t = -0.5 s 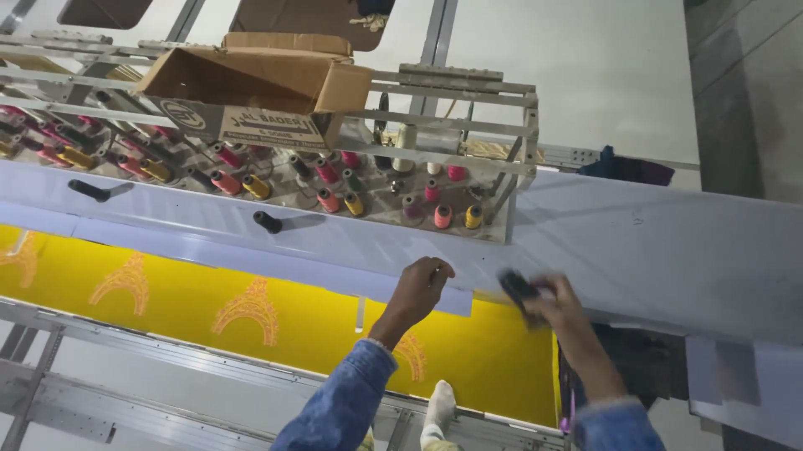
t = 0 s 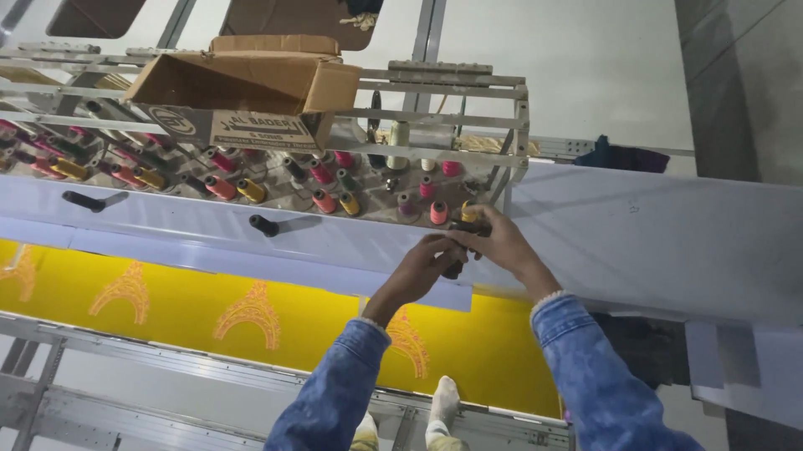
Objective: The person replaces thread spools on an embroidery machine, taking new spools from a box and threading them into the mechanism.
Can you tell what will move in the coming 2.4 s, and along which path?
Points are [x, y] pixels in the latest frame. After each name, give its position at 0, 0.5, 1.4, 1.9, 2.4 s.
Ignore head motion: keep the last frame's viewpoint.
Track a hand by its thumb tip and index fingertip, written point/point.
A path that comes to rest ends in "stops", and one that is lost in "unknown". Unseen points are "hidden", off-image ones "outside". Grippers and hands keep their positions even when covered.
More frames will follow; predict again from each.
black thread spool: [460, 243] [484, 260] [569, 353] [577, 358] [480, 338]
left hand: [459, 253]/[464, 254] [451, 252]/[458, 252] [365, 270]/[371, 265] [352, 258]/[357, 253] [448, 308]/[460, 307]
right hand: [453, 235]/[463, 211] [480, 264]/[494, 264] [543, 358]/[559, 346] [552, 357]/[570, 349] [453, 351]/[461, 335]

